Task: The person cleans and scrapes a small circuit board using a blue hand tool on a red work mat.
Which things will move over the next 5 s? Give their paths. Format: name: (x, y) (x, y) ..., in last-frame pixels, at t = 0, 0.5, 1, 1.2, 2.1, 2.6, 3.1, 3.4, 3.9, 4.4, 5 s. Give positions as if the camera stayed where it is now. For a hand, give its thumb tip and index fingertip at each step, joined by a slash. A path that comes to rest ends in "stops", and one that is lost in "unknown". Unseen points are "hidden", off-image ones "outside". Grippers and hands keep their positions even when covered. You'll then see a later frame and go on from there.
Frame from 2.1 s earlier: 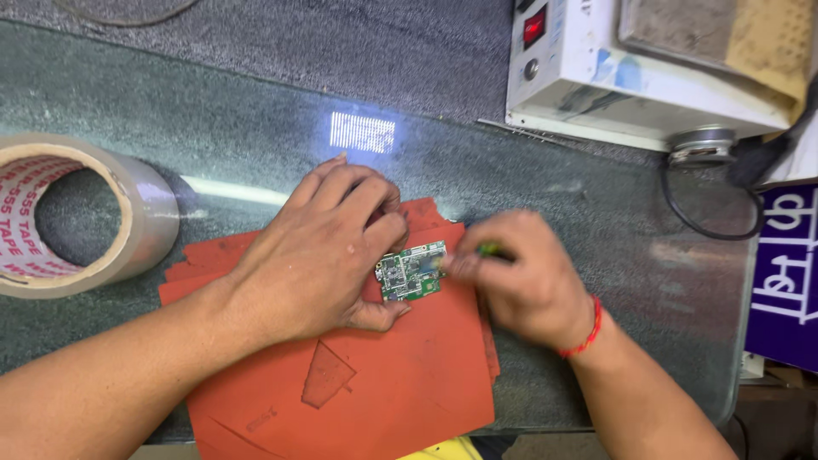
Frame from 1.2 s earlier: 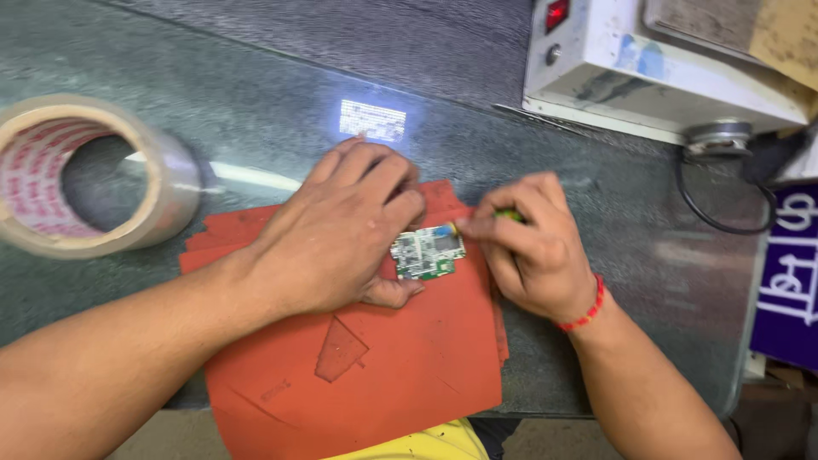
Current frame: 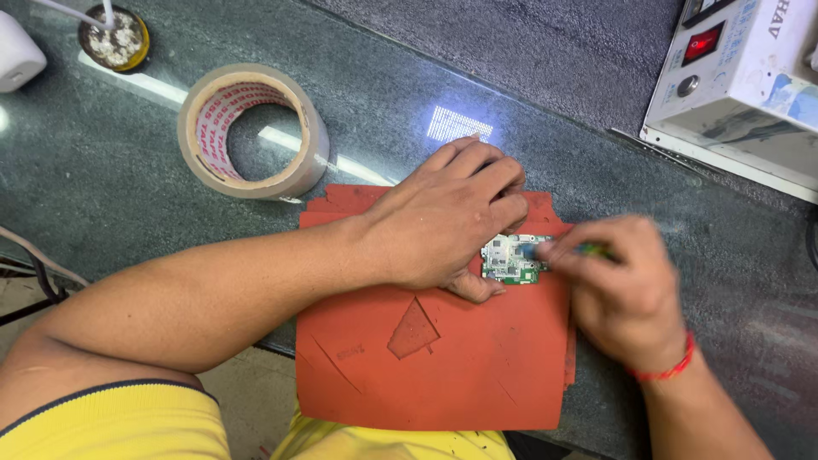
small green circuit board: (515, 258) (516, 262) (522, 262) (525, 257) (510, 245) (524, 254) (530, 253) (531, 253) (512, 246) (534, 251) (539, 242)
blue-tipped hand tool with green handle: (562, 250) (550, 240) (589, 254) (598, 240) (522, 255) (570, 248) (579, 239) (586, 237) (523, 257) (579, 256) (576, 250)
left hand: (491, 297)/(507, 216) (491, 293)/(511, 218) (488, 289)/(519, 232) (485, 285)/(517, 229) (496, 290)/(509, 218) (498, 288)/(512, 220) (499, 289)/(517, 213) (500, 289)/(520, 210) (493, 290)/(517, 213) (497, 282)/(523, 218) (497, 269)/(532, 211)
right hand: (575, 256)/(545, 250) (549, 254)/(527, 251) (592, 269)/(572, 267) (589, 261)/(574, 258) (535, 263)/(523, 254) (579, 256)/(560, 253) (571, 253)/(550, 241) (572, 251)/(556, 242) (548, 283)/(525, 269) (594, 261)/(575, 258) (604, 265)/(584, 263)

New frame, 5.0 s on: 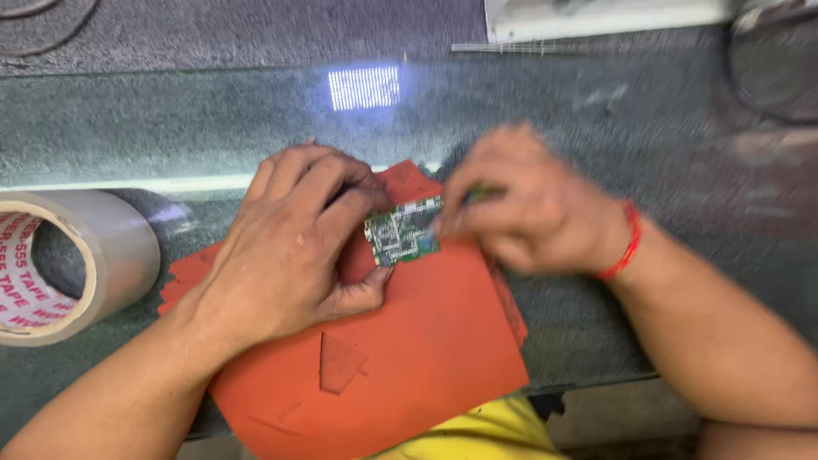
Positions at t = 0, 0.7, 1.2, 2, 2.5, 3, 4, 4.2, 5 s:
small green circuit board: (405, 231) (401, 239) (405, 238) (410, 246) (410, 245) (373, 242) (419, 243) stops
blue-tipped hand tool with green handle: (454, 217) (442, 236) (460, 197) (478, 194) (452, 224) (389, 260) (470, 219) (485, 191) (487, 193)
left hand: (377, 278)/(380, 204) (373, 280)/(375, 211) (389, 283)/(371, 230) (390, 292)/(382, 221) (386, 293)/(384, 227) (384, 282)/(385, 201) (391, 285)/(397, 221) stops
right hand: (490, 219)/(464, 230) (463, 234)/(451, 244) (457, 225)/(437, 229) (476, 219)/(457, 225) (461, 250)/(444, 255) (414, 253)/(397, 252) (483, 233)/(468, 235) (486, 220)/(473, 225) (492, 225)/(477, 229)

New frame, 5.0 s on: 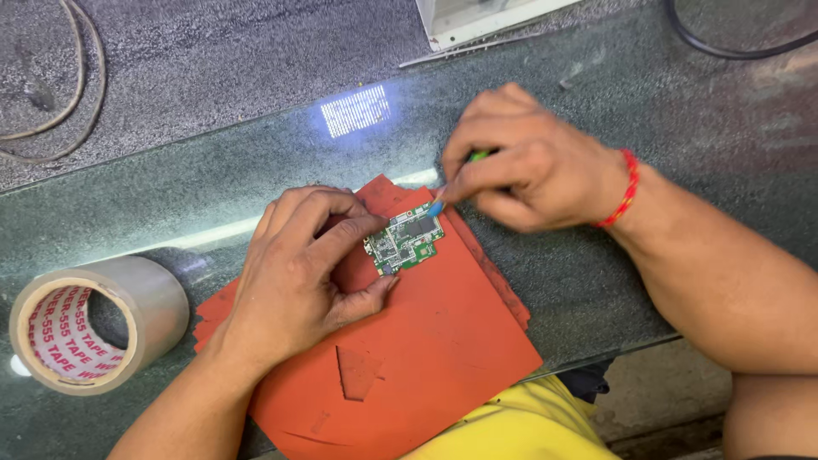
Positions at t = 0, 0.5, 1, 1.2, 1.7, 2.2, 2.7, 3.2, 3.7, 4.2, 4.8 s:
small green circuit board: (404, 240) (379, 254) (392, 247) (393, 242) (379, 259) (364, 244) (392, 248) (390, 239) (380, 240) (362, 251) (379, 258)
blue-tipped hand tool with green handle: (456, 183) (396, 246) (423, 211) (442, 195) (384, 232) (381, 261) (406, 219) (433, 185) (414, 225) (376, 269) (386, 232)
left hand: (385, 286)/(376, 225) (380, 292)/(359, 227) (379, 293)/(354, 235) (378, 291)/(353, 228) (380, 290)/(356, 221) (378, 282)/(361, 213) (380, 286)/(363, 222) (379, 280)/(368, 220) (391, 281)/(360, 232) (390, 295)/(355, 235) (386, 291)/(352, 226)
right hand: (469, 211)/(454, 218) (436, 261)/(405, 262) (445, 223)/(411, 222) (438, 217)/(410, 220) (427, 227)/(398, 228) (414, 254)/(382, 257) (434, 224)/(401, 233) (442, 213)/(416, 221) (439, 236)/(407, 242) (396, 269)/(377, 260) (402, 253)/(380, 255)

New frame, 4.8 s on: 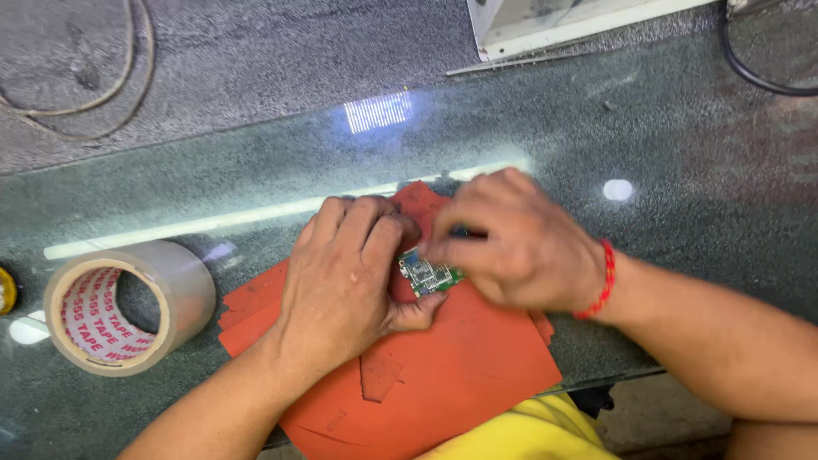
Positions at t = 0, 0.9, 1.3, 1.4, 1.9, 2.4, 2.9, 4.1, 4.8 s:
small green circuit board: (429, 268) (440, 268) (440, 265) (438, 264) (438, 270) (437, 273) (417, 283) (436, 271) (445, 265)
blue-tipped hand tool with green handle: (440, 244) (491, 240) (497, 241) (486, 268) (485, 243) (484, 235) (431, 271) (491, 217) (465, 254)
left hand: (432, 301)/(407, 235) (422, 310)/(410, 250) (420, 308)/(414, 247) (420, 308)/(413, 245) (418, 315)/(414, 250) (416, 320)/(411, 255) (414, 325)/(405, 258) (412, 320)/(400, 241) (416, 320)/(404, 245)
right hand: (454, 267)/(432, 267) (507, 249)/(486, 260) (498, 269)/(486, 267) (491, 274)/(486, 271) (499, 265)/(476, 268) (496, 264)/(470, 267) (479, 274)/(444, 276) (487, 236)/(457, 238) (463, 269)/(446, 271)

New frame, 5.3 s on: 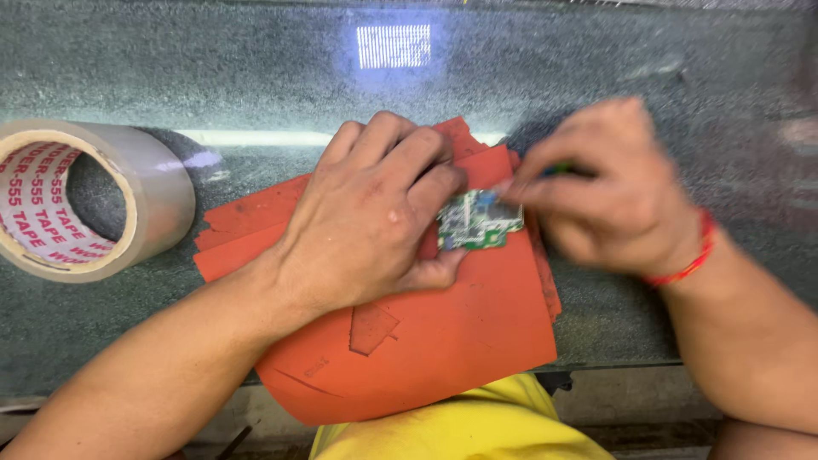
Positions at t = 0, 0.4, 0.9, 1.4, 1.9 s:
small green circuit board: (479, 218) (460, 241) (470, 249) (467, 248) (462, 253)
blue-tipped hand tool with green handle: (524, 183) (479, 246) (535, 250) (529, 244) (509, 245)
left hand: (455, 254)/(459, 178) (437, 279)/(436, 205) (439, 280)/(436, 212) (434, 282)/(438, 209) (434, 284)/(430, 215)
right hand: (533, 192)/(514, 197) (504, 246)/(485, 241) (535, 243)/(516, 242) (539, 246)/(523, 245) (524, 250)/(508, 250)

